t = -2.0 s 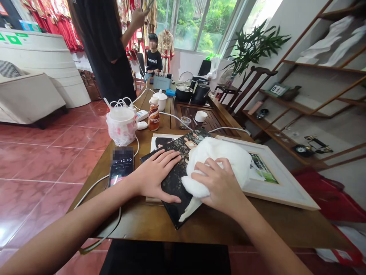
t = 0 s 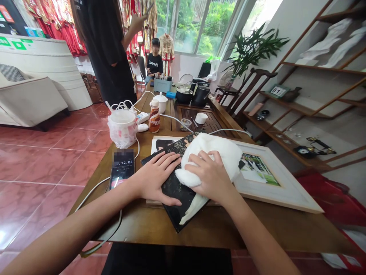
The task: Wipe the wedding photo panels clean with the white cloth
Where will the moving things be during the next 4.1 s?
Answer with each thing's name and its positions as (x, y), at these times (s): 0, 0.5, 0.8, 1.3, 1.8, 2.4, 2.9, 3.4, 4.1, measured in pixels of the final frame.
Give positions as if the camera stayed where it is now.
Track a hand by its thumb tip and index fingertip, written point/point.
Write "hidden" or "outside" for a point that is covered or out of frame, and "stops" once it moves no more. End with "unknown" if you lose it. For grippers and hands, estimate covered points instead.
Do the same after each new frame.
white cloth: (210, 157) (216, 177) (213, 155) (224, 174) (216, 156) (235, 183) (240, 175) (223, 167) (224, 169)
left hand: (181, 208)/(186, 162) (181, 208)/(186, 160) (181, 208)/(185, 161) (181, 208)/(185, 160) (181, 207)/(186, 161) (181, 206)/(187, 160) (182, 178)/(189, 161) (179, 156)/(169, 148) (188, 149)/(171, 155)
right hand: (190, 178)/(188, 172) (200, 206)/(198, 201) (192, 175)/(191, 170) (203, 201)/(201, 195) (194, 175)/(193, 169) (230, 209)/(218, 198) (241, 194)/(231, 186) (222, 192)/(217, 180) (225, 197)/(219, 184)

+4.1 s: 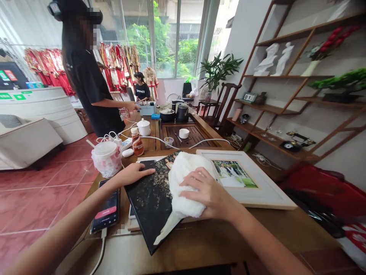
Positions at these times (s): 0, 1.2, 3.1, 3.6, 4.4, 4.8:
white cloth: (192, 182) (183, 176) (183, 176) (183, 176) (175, 179) (171, 189)
dark wedding photo panel with bride in white gown: (160, 197) (147, 175) (242, 176) (245, 180) (232, 172) (232, 172)
left hand: (156, 170)/(146, 178) (122, 149)/(124, 158) (237, 184)/(232, 187) (243, 200)/(249, 204) (139, 178)/(140, 184) (143, 177)/(150, 170)
right hand: (185, 209)/(180, 198) (190, 193)/(185, 158) (250, 163)/(250, 161) unknown

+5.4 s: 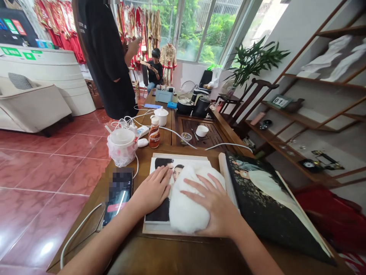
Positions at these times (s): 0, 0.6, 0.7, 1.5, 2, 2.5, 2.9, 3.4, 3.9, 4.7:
white cloth: (196, 197) (202, 182) (201, 183) (208, 185) (204, 191) (193, 202) (193, 199) (202, 191) (207, 189) (204, 195)
right hand: (197, 231)/(182, 193) (196, 206)/(191, 183) (194, 209)/(189, 184) (196, 211)/(195, 191) (194, 216)/(192, 195) (190, 228)/(180, 197) (189, 225)/(181, 201) (193, 213)/(189, 195) (195, 214)/(192, 198) (195, 221)/(192, 205)

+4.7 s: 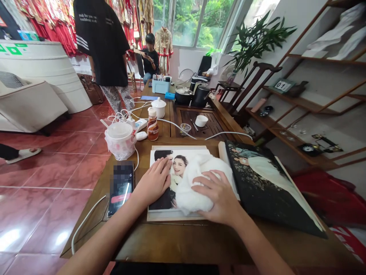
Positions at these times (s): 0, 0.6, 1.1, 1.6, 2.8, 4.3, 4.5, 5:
white cloth: (204, 183) (200, 187) (185, 189) (208, 187) (186, 191) (187, 188) (194, 185) (200, 185)
right hand: (195, 207)/(192, 192) (195, 213)/(191, 197) (175, 220)/(173, 201) (199, 214)/(195, 198) (177, 224)/(174, 201) (173, 221)/(171, 195) (181, 214)/(180, 191) (186, 210)/(184, 190)

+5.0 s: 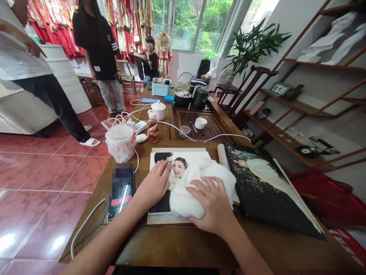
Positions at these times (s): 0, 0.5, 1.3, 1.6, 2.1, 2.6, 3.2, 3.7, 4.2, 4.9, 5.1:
white cloth: (201, 187) (218, 188) (204, 189) (216, 189) (198, 189) (202, 189) (216, 189) (188, 190) (215, 186) (216, 187) (212, 186)
right hand: (188, 213)/(186, 192) (207, 210)/(204, 192) (194, 217)/(192, 195) (206, 214)/(201, 194) (188, 217)/(185, 194) (188, 215)/(186, 191) (205, 213)/(202, 192) (174, 224)/(171, 194) (201, 209)/(198, 189) (205, 211)/(200, 189) (198, 211)/(195, 188)

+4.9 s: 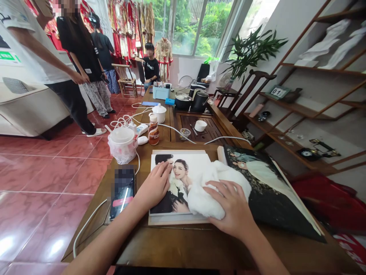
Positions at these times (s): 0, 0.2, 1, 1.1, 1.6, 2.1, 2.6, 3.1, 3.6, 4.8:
white cloth: (218, 189) (215, 188) (220, 189) (213, 191) (207, 192) (210, 189) (215, 189) (195, 191) (220, 187) (210, 190)
right hand: (208, 213)/(203, 191) (201, 212)/(198, 190) (211, 213)/(205, 193) (204, 218)/(198, 195) (201, 219)/(194, 195) (198, 214)/(194, 192) (207, 213)/(201, 191) (184, 220)/(180, 194) (213, 208)/(208, 188) (197, 213)/(193, 192)

